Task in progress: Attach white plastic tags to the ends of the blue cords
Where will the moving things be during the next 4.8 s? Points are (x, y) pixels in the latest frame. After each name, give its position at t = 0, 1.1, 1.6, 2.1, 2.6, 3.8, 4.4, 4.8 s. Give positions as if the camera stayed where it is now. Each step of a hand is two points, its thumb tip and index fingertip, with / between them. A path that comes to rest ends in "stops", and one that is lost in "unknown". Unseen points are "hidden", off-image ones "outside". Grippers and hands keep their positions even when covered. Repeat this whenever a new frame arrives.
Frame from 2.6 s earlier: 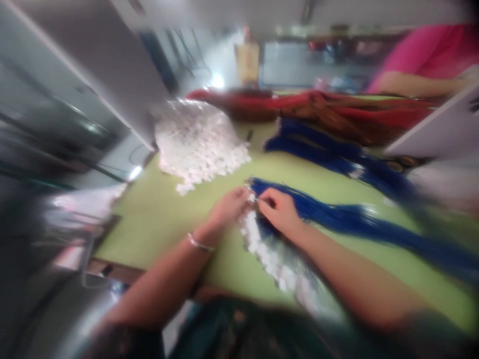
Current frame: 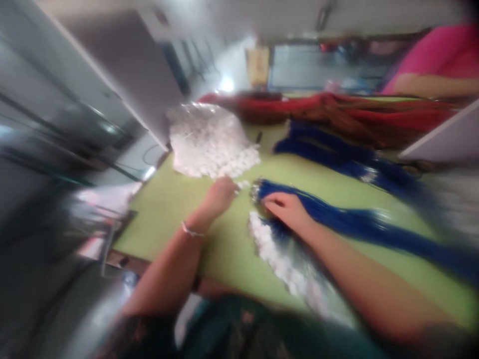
white plastic tag: hidden (263, 201) (263, 202) (262, 229) hidden hidden hidden hidden
white plastic tag: hidden hidden hidden hidden hidden (253, 188) (260, 196) (263, 196)
blue cord: (271, 202) (272, 206) (272, 206) (274, 234) hidden hidden hidden hidden
left hand: (236, 193)/(240, 194) (265, 201)/(264, 201) (264, 201)/(262, 202) (264, 222)/(262, 230) (251, 185)/(258, 182) (252, 192)/(253, 186) (259, 193)/(258, 198) (261, 199)/(260, 196)
right hand: (267, 204)/(263, 204) (268, 207)/(269, 213) (268, 207)/(269, 215) (264, 205)/(266, 202) (259, 210)/(262, 203) (268, 195)/(264, 196) (268, 201)/(269, 205) (268, 201)/(269, 205)

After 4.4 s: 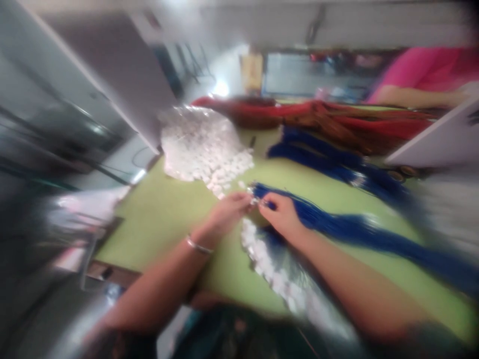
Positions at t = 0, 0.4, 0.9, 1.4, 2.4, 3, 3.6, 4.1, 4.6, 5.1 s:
white plastic tag: hidden hidden hidden hidden (253, 201) (255, 200) (258, 202) (257, 223) hidden hidden
blue cord: hidden hidden hidden (265, 200) (268, 199) (269, 202) (269, 204) (270, 229) hidden hidden
left hand: (253, 198)/(252, 203) (255, 204)/(254, 201) (255, 209)/(255, 209) (242, 187)/(243, 188) (253, 201)/(254, 198) (255, 200)/(252, 200) (255, 203)/(253, 201) (261, 223)/(262, 224) (226, 186)/(229, 189) (233, 190)/(235, 193)

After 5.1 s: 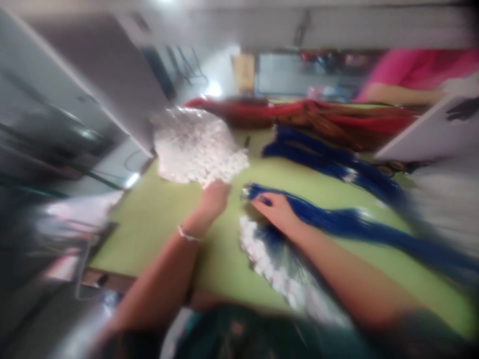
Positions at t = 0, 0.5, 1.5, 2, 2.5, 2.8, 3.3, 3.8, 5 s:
white plastic tag: hidden (245, 200) (254, 201) (254, 204) (258, 240) hidden hidden hidden hidden
white plastic tag: hidden hidden hidden hidden (230, 200) (230, 199) (245, 199) (251, 203) (254, 204)
blue cord: (263, 201) (266, 204) (265, 204) (264, 207) (273, 242) hidden hidden hidden hidden
left hand: (230, 190)/(232, 193) (248, 195)/(250, 191) (253, 204)/(252, 201) (253, 207)/(252, 205) (260, 233)/(268, 240) (237, 202)/(230, 199) (247, 195)/(249, 194) (254, 196)/(251, 206) (253, 201)/(251, 207)
right hand: (255, 201)/(259, 209) (260, 205)/(260, 208) (261, 206)/(262, 210) (261, 210)/(259, 212) (259, 205)/(259, 203) (258, 205)/(259, 206) (260, 202)/(264, 207) (260, 206)/(263, 211) (258, 208)/(260, 213)

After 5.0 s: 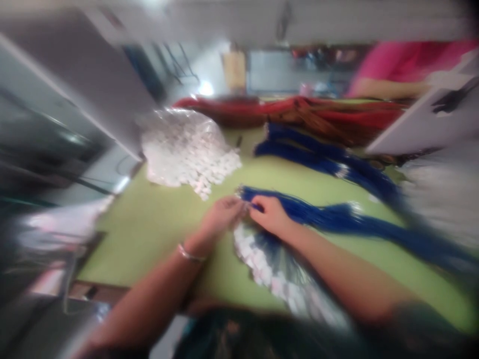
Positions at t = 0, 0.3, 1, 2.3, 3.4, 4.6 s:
white plastic tag: (245, 205) (249, 230) hidden hidden hidden hidden
white plastic tag: hidden hidden (212, 186) (245, 205) (242, 225) hidden
white plastic tag: hidden hidden hidden (203, 196) (203, 196) (239, 208)
blue cord: (256, 206) (264, 235) hidden hidden hidden hidden
blue cord: hidden hidden (259, 201) (256, 205) (260, 233) hidden
left hand: (245, 202)/(243, 208) (253, 226)/(253, 230) (216, 190)/(216, 184) (244, 200)/(245, 208) (239, 220)/(242, 224) (244, 200)/(244, 203)
right hand: (250, 210)/(253, 214) (253, 200)/(255, 207) (250, 204)/(253, 209) (250, 206)/(253, 210) (249, 207)/(247, 204) (254, 207)/(255, 208)

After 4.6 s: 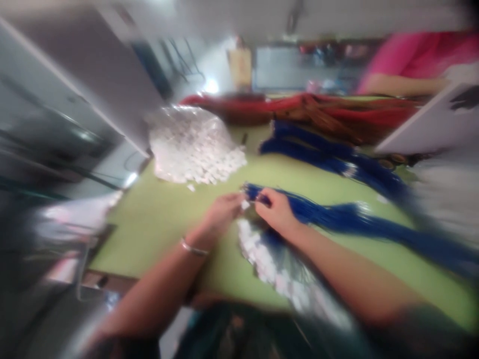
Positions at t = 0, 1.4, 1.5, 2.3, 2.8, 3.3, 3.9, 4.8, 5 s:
white plastic tag: (191, 186) (191, 186) (191, 186) (190, 183) (247, 198) (250, 202) (251, 205) hidden hidden
white plastic tag: hidden hidden hidden hidden hidden hidden hidden (223, 181) (235, 193)
left hand: (249, 197)/(249, 200) (251, 201)/(249, 205) (252, 203)/(251, 207) (195, 185)/(196, 184) (247, 199)/(249, 196) (250, 199)/(248, 203) (251, 201)/(249, 206) (228, 186)/(229, 182) (237, 190)/(238, 191)

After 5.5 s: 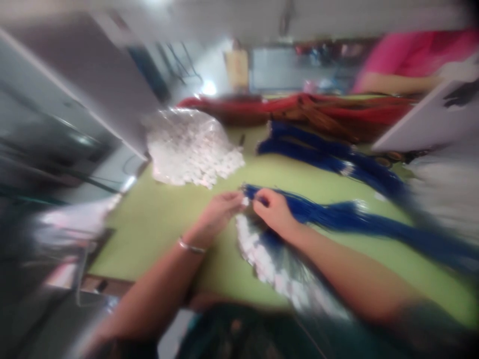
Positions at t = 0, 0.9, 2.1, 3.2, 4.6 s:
white plastic tag: hidden hidden hidden (230, 193) (250, 204)
left hand: (245, 199)/(244, 199) (248, 203)/(246, 198) (250, 207)/(248, 205) (230, 196)/(230, 194) (250, 200)/(247, 207)

